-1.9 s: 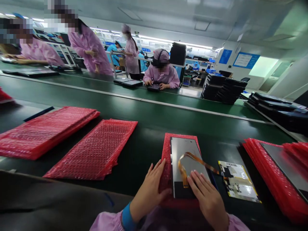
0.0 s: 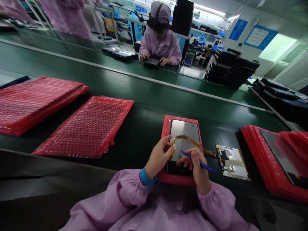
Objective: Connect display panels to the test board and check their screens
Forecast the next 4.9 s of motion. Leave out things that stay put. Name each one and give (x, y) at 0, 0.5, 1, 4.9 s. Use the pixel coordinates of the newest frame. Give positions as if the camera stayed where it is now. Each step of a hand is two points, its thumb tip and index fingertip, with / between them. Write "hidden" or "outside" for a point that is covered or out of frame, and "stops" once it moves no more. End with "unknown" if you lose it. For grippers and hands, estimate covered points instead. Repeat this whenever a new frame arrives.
orange flex ribbon cable: (188, 139) (188, 138) (189, 139) (247, 182)
blue pry tool: (198, 162) (197, 165) (213, 171) hidden
left hand: (174, 147)/(173, 137) (175, 148)/(173, 138) (174, 147)/(173, 138) (144, 167)/(132, 166)
right hand: (192, 151)/(188, 157) (183, 154)/(187, 166) (205, 159)/(199, 165) (202, 176)/(200, 177)

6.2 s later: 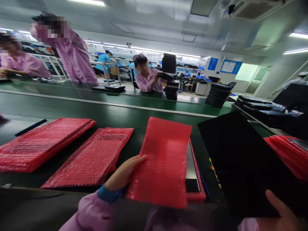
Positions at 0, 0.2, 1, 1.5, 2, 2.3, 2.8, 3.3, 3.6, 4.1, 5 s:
tablet display panel: (229, 173) (237, 171) (178, 166) (179, 165) (179, 166) (179, 162) stops
orange flex ribbon cable: (230, 182) (230, 182) (230, 182) (230, 182) (227, 176) (231, 179) (190, 168) (182, 164) (186, 163) (179, 163) (178, 164)
red bubble wrap bag: (161, 162) (178, 166) (176, 167) (178, 163) stops
left hand: (149, 158)/(151, 158) (165, 164)/(167, 162) (171, 165)/(172, 160) (177, 194)/(167, 157) (169, 202)/(163, 159) (171, 184)/(168, 162) (170, 184)/(175, 186) (182, 225)/(184, 178) (176, 200)/(174, 171) (172, 197)/(177, 191) (172, 197)/(177, 193)

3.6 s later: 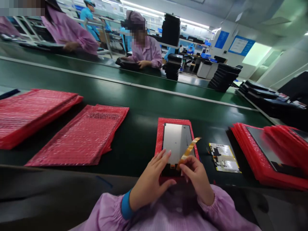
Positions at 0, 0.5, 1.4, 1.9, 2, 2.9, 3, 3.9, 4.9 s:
orange flex ribbon cable: (189, 150) (180, 149) (179, 150) (179, 150) (179, 150) (178, 150) (178, 150) (176, 149) (197, 148)
left hand: (174, 182)/(173, 155) (169, 178)/(175, 173) (169, 178)/(175, 174) (169, 177)/(175, 175) (169, 177)/(175, 174) (170, 178)/(175, 174) (170, 178)/(175, 174) (172, 178)/(168, 153) (169, 175)/(169, 148)
right hand: (179, 164)/(182, 165) (175, 162)/(175, 162) (175, 163)/(175, 164) (174, 163)/(174, 164) (175, 164)/(174, 164) (174, 164)/(173, 164) (174, 165)/(173, 164) (180, 162)/(177, 159) unknown

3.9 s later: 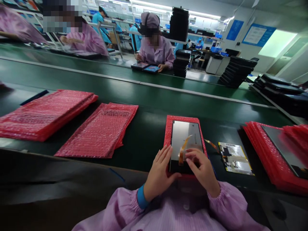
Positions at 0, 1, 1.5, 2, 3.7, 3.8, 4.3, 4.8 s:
tablet display panel: (187, 146) (180, 143) (176, 141) (176, 140) (188, 150) (187, 151) (187, 156) (190, 142)
orange flex ribbon cable: (184, 147) (206, 146) (220, 146) (220, 146) hidden hidden hidden hidden
clear protective film: hidden hidden hidden hidden hidden hidden (185, 155) (191, 175)
left hand: (179, 174)/(176, 150) (178, 172)/(177, 145) (169, 156)/(172, 156) (170, 159)/(172, 160) (150, 157)/(149, 128) (155, 162)/(146, 125) (159, 127)/(158, 126) (168, 225)/(164, 222)

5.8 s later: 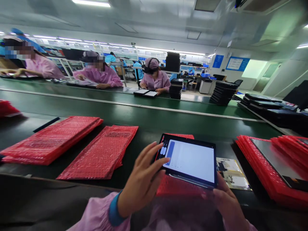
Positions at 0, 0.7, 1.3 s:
tablet display panel: (187, 160) (185, 160) (186, 169)
clear protective film: (188, 192) (186, 204) (191, 213)
left hand: (159, 171)/(170, 161) (153, 163)/(150, 151) (157, 181)/(156, 163)
right hand: (214, 191)/(215, 173) (215, 191)/(215, 171) (220, 202)/(219, 178)

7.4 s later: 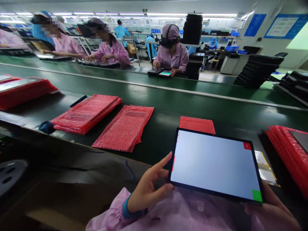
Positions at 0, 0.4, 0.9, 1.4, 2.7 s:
tablet display panel: (214, 166) (210, 162) (211, 163) (206, 159) (195, 155)
left hand: (171, 186)/(169, 153) (169, 178)/(166, 150) (170, 183)/(168, 152) (169, 175)/(163, 148) (166, 167)/(159, 144)
right hand: (258, 204)/(247, 178) (257, 202)/(247, 177) (254, 199)/(245, 177) (251, 200)/(241, 176) (237, 201)/(228, 168)

